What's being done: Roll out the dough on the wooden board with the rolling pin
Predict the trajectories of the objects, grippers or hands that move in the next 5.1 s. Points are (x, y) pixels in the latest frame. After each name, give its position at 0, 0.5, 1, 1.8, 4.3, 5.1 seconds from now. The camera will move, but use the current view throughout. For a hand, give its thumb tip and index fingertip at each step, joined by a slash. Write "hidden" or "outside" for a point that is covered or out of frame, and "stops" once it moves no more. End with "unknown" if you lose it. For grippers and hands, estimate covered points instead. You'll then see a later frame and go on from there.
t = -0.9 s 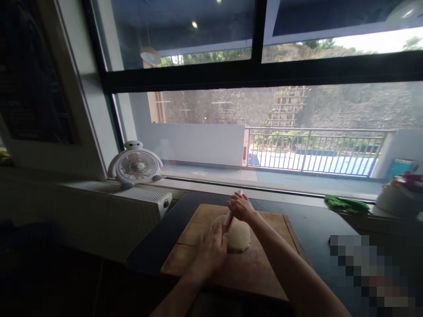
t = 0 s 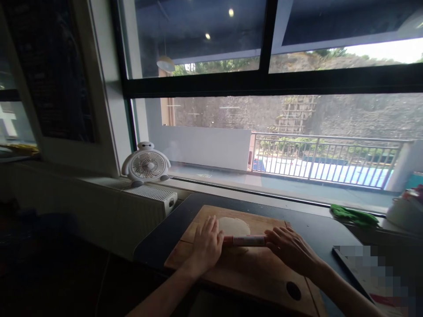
wooden rolling pin: (242, 241) (242, 231) (254, 232) (254, 240) (276, 243) (266, 227)
left hand: (222, 233)/(219, 220) (227, 211)/(229, 209) (244, 210)/(244, 210) (249, 211)/(248, 214) (232, 217)/(234, 219) (220, 224)/(222, 219)
right hand: (270, 243)/(268, 239) (262, 239)/(260, 234) (275, 250)/(267, 236) (277, 271)/(261, 241) (302, 278)/(291, 262) (287, 239)/(282, 236)

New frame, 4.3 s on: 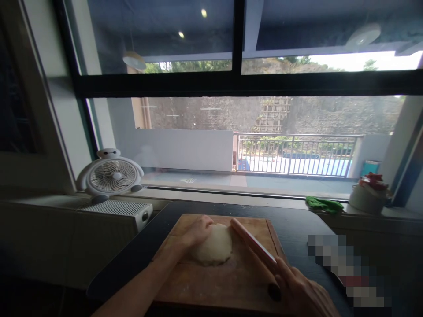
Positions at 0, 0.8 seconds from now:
wooden rolling pin: (256, 247) (246, 233)
left hand: (212, 226)/(215, 227) (198, 235)/(202, 229)
right hand: (282, 281)/(271, 266) (266, 242)/(262, 239)

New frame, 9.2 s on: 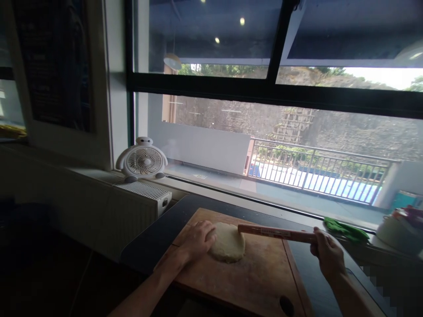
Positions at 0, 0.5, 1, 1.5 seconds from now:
wooden rolling pin: (279, 233) (269, 223) (248, 212) (211, 203)
left hand: (215, 236)/(219, 229) (215, 236)/(218, 229) (213, 234)/(214, 231) (199, 225)/(202, 228)
right hand: (315, 228)/(313, 235) (298, 216)/(298, 222) (270, 195)/(272, 199) (230, 173)/(234, 179)

